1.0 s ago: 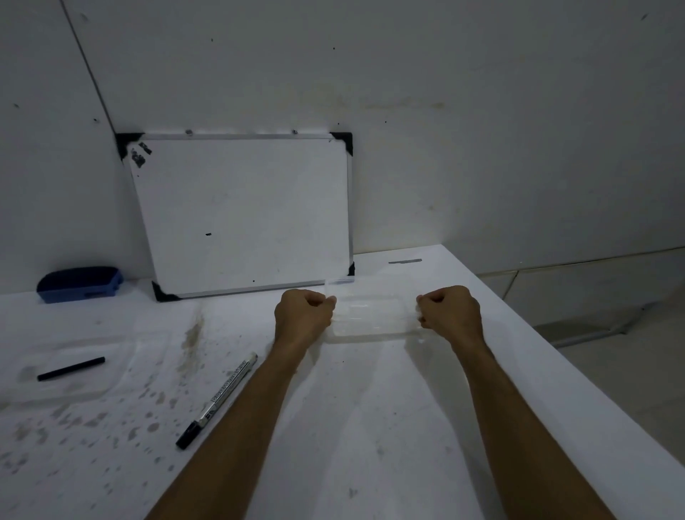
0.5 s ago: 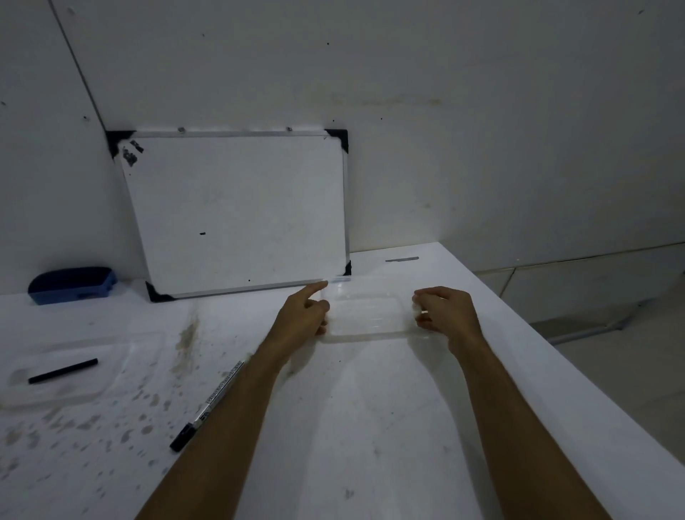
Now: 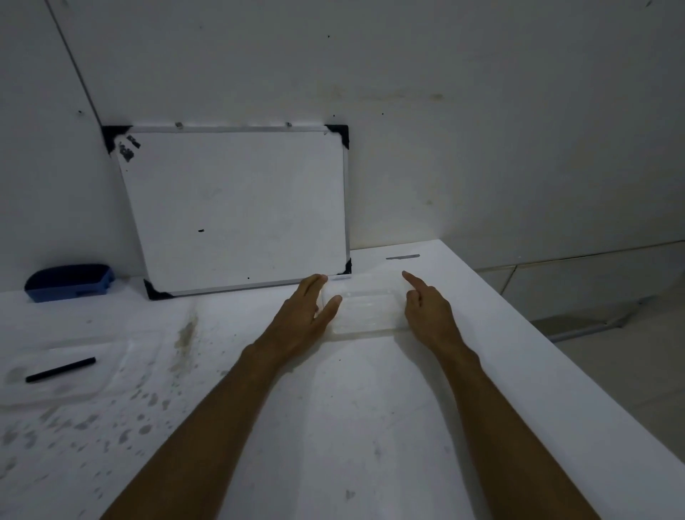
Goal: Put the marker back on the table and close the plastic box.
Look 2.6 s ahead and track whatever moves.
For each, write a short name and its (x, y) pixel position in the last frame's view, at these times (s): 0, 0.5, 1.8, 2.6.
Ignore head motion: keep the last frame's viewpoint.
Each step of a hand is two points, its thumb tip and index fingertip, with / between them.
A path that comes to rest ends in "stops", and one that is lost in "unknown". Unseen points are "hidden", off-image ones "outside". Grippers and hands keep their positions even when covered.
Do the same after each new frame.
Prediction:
white marker with black cap: (211, 403) (211, 403) (255, 307) (254, 308)
left hand: (337, 298)/(325, 277) (267, 360)/(259, 337) (199, 374)/(197, 354) (199, 371)/(194, 348)
right hand: (416, 291)/(406, 273) (336, 325)/(329, 324) (236, 310)/(247, 308) (230, 315)/(254, 314)

